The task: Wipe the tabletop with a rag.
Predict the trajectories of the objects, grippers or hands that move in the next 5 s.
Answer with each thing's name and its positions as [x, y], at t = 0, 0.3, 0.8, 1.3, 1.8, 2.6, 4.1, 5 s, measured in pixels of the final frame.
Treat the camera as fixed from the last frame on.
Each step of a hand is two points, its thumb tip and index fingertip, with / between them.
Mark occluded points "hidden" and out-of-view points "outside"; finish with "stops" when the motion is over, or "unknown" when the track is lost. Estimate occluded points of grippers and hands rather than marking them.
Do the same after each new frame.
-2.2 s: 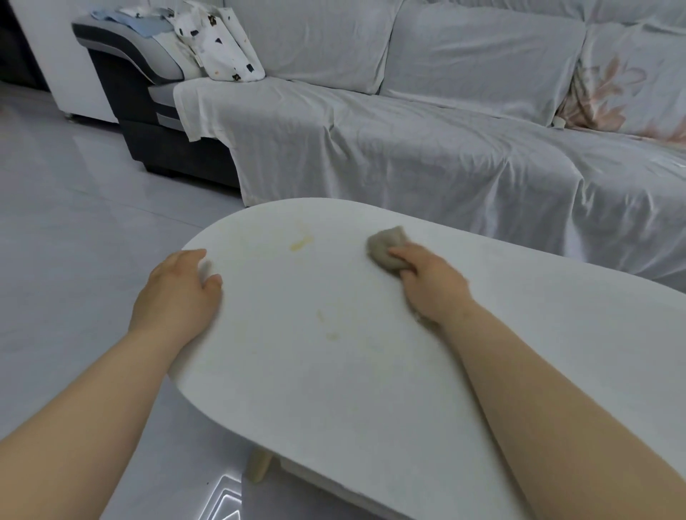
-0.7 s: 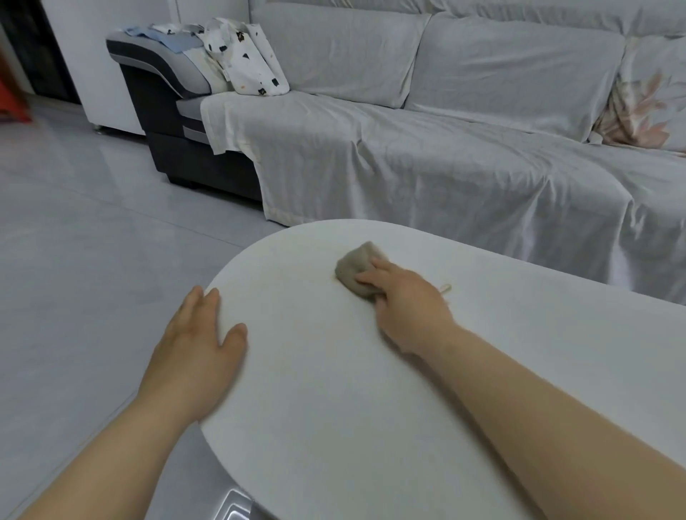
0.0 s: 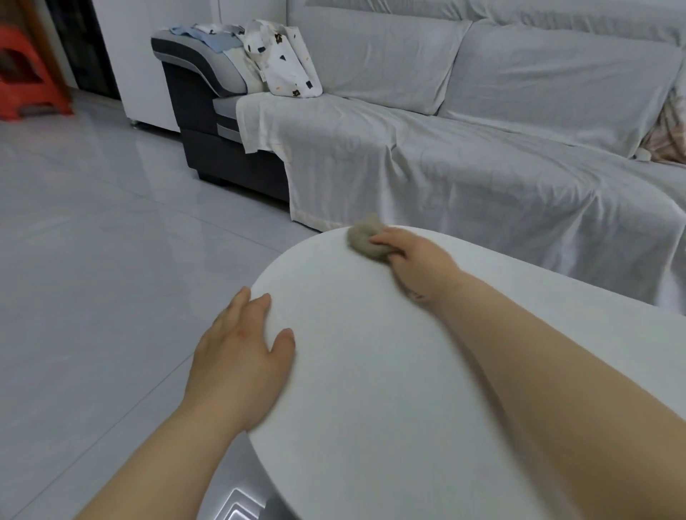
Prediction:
grey-green rag: [368, 238] [304, 258] [250, 381] [341, 463] [635, 481] outside outside outside
left hand: [283, 319]/[260, 279] [281, 318]/[258, 279] [199, 338]/[209, 299] [264, 333]/[282, 316] [412, 387]/[397, 343] [548, 407]/[525, 356] [589, 416]/[560, 365] outside
right hand: [390, 255]/[367, 236] [335, 278]/[302, 260] [310, 409]/[254, 390] [419, 503]/[353, 472] outside/[618, 489] outside outside outside

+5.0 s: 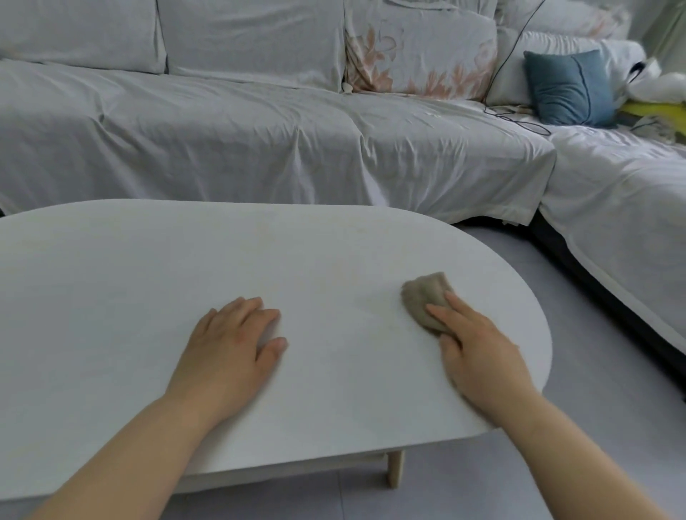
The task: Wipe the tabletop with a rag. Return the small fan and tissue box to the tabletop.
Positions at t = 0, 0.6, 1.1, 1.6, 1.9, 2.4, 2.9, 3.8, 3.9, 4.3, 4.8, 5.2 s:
grey-green rag: [427, 300] [479, 288] [479, 288] [481, 301] [477, 312] stops
small beige bear-shaped fan: hidden hidden hidden hidden hidden [140, 432] [156, 413] [167, 410] [170, 413] [138, 469] outside outside
dark green tissue pack: hidden hidden hidden hidden hidden [258, 412] [258, 412] [276, 395] [280, 396] [286, 400] [276, 451] outside
left hand: [280, 326]/[279, 294] [281, 329]/[279, 297] [276, 331]/[275, 305] [271, 348]/[272, 316] [199, 492]/[225, 440] outside [191, 414]/[152, 399] [205, 402]/[180, 408] [205, 409]/[183, 414] [194, 452]/[182, 468] outside outside
right hand: [440, 327]/[420, 294] [487, 313]/[473, 285] [478, 317]/[480, 295] [476, 317]/[487, 287] [409, 375]/[399, 346] [259, 488]/[250, 479] [303, 382]/[319, 389] [304, 377]/[309, 383] [309, 382]/[311, 387] [312, 394]/[314, 399] [313, 454]/[310, 454] outside

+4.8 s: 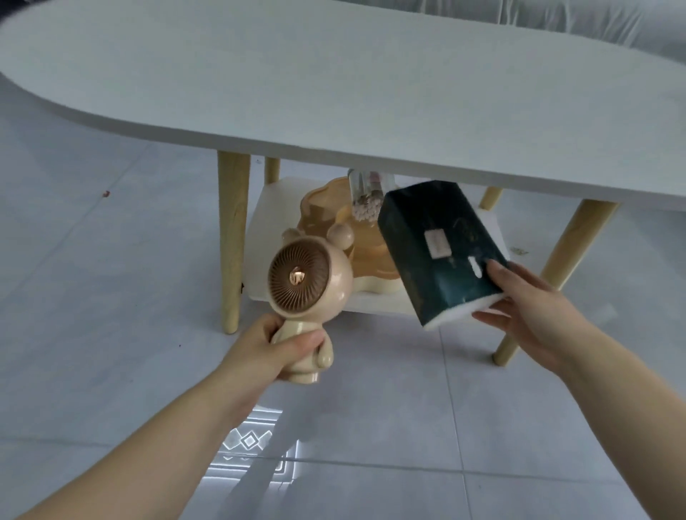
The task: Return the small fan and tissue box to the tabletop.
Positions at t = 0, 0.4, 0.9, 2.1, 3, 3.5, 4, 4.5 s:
small beige bear-shaped fan: [308, 298] [178, 261] hidden outside outside outside outside outside
dark green tissue pack: [442, 252] [409, 284] outside [587, 27] [591, 35] stops
left hand: [331, 339]/[322, 356] [221, 350]/[228, 347] outside [397, 2]/outside outside outside outside outside
right hand: [482, 264]/[478, 264] [482, 292]/[441, 267] outside [570, 55]/outside [511, 24]/outside [302, 59]/[311, 40] [304, 54]/[307, 37] [303, 53]/[302, 35]

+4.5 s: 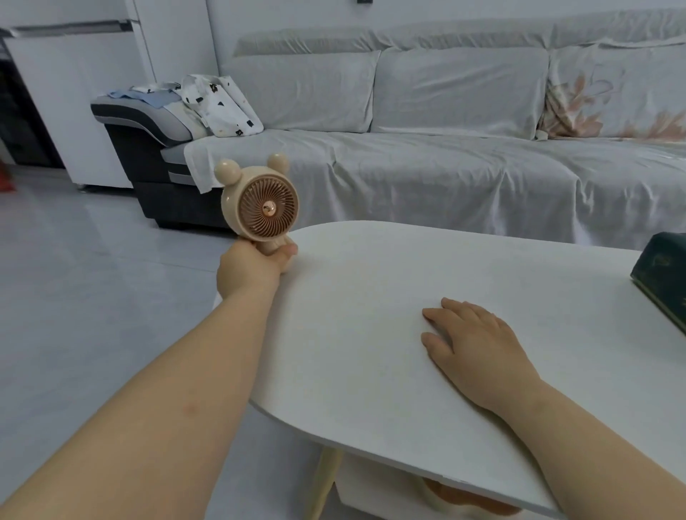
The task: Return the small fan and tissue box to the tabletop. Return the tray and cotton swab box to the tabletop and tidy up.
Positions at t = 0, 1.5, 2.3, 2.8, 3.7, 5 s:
flower-shaped tray with amber lid: [469, 502] [469, 502] [460, 444] [467, 460] outside outside
clear cotton swab box: hidden [484, 468] [484, 468] [493, 476] outside hidden
left hand: [293, 241]/[268, 244] outside [410, 429]/[372, 419] [417, 442]/[411, 443] outside unknown
right hand: [421, 324]/[417, 297] outside [506, 396]/[531, 404] [501, 415]/[516, 426] outside/[505, 485] outside/[124, 450]

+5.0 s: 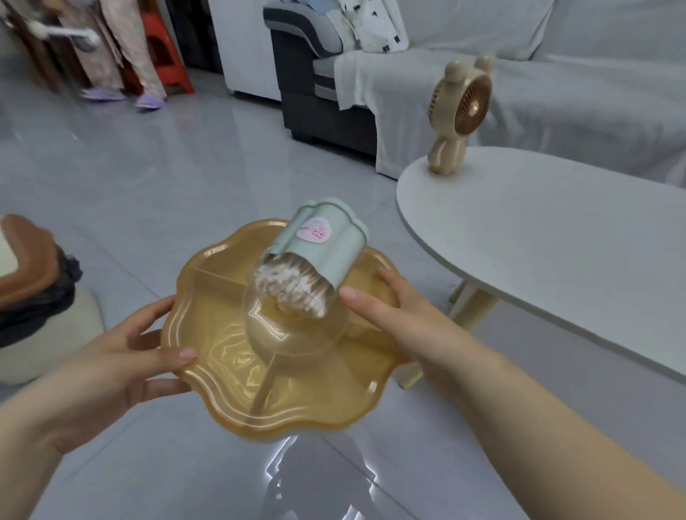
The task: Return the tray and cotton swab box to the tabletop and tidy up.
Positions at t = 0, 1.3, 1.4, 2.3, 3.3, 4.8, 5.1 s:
flower-shaped tray with amber lid: [287, 332] [645, 267] [645, 270] outside outside stops
clear cotton swab box: [311, 257] outside outside outside outside [534, 181] [512, 169]
left hand: [172, 386]/[199, 299] [555, 210]/[531, 194] [553, 213]/[525, 195] [666, 206]/[610, 189] [585, 233]/[565, 222] [487, 209]/[498, 172] [525, 197]/[496, 173]
right hand: [349, 296]/[368, 257] outside outside outside outside [492, 198]/[531, 190] [508, 227]/[515, 187]

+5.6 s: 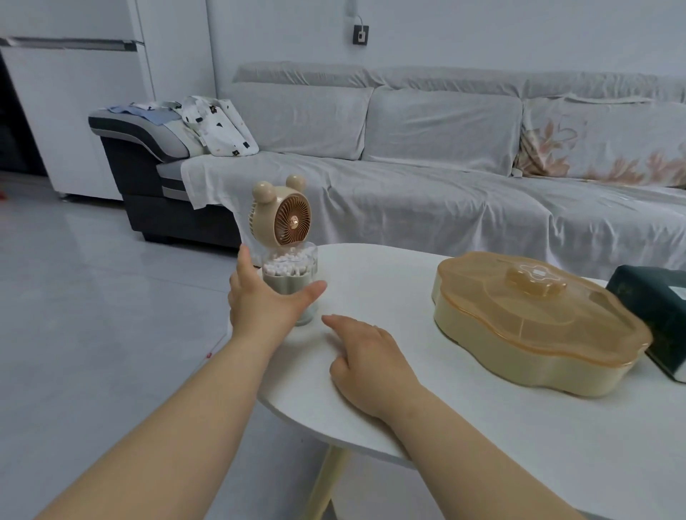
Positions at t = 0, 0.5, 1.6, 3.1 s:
flower-shaped tray with amber lid: [538, 322] [538, 322] [546, 320] [544, 309]
clear cotton swab box: [290, 281] [267, 284] [274, 286] [274, 286]
left hand: [319, 282]/[242, 242] [287, 274]/[248, 241] [520, 345]/[485, 294] [510, 327]/[482, 283]
right hand: [337, 349]/[318, 304] [340, 344]/[323, 323] [586, 361]/[620, 315] [684, 325]/outside

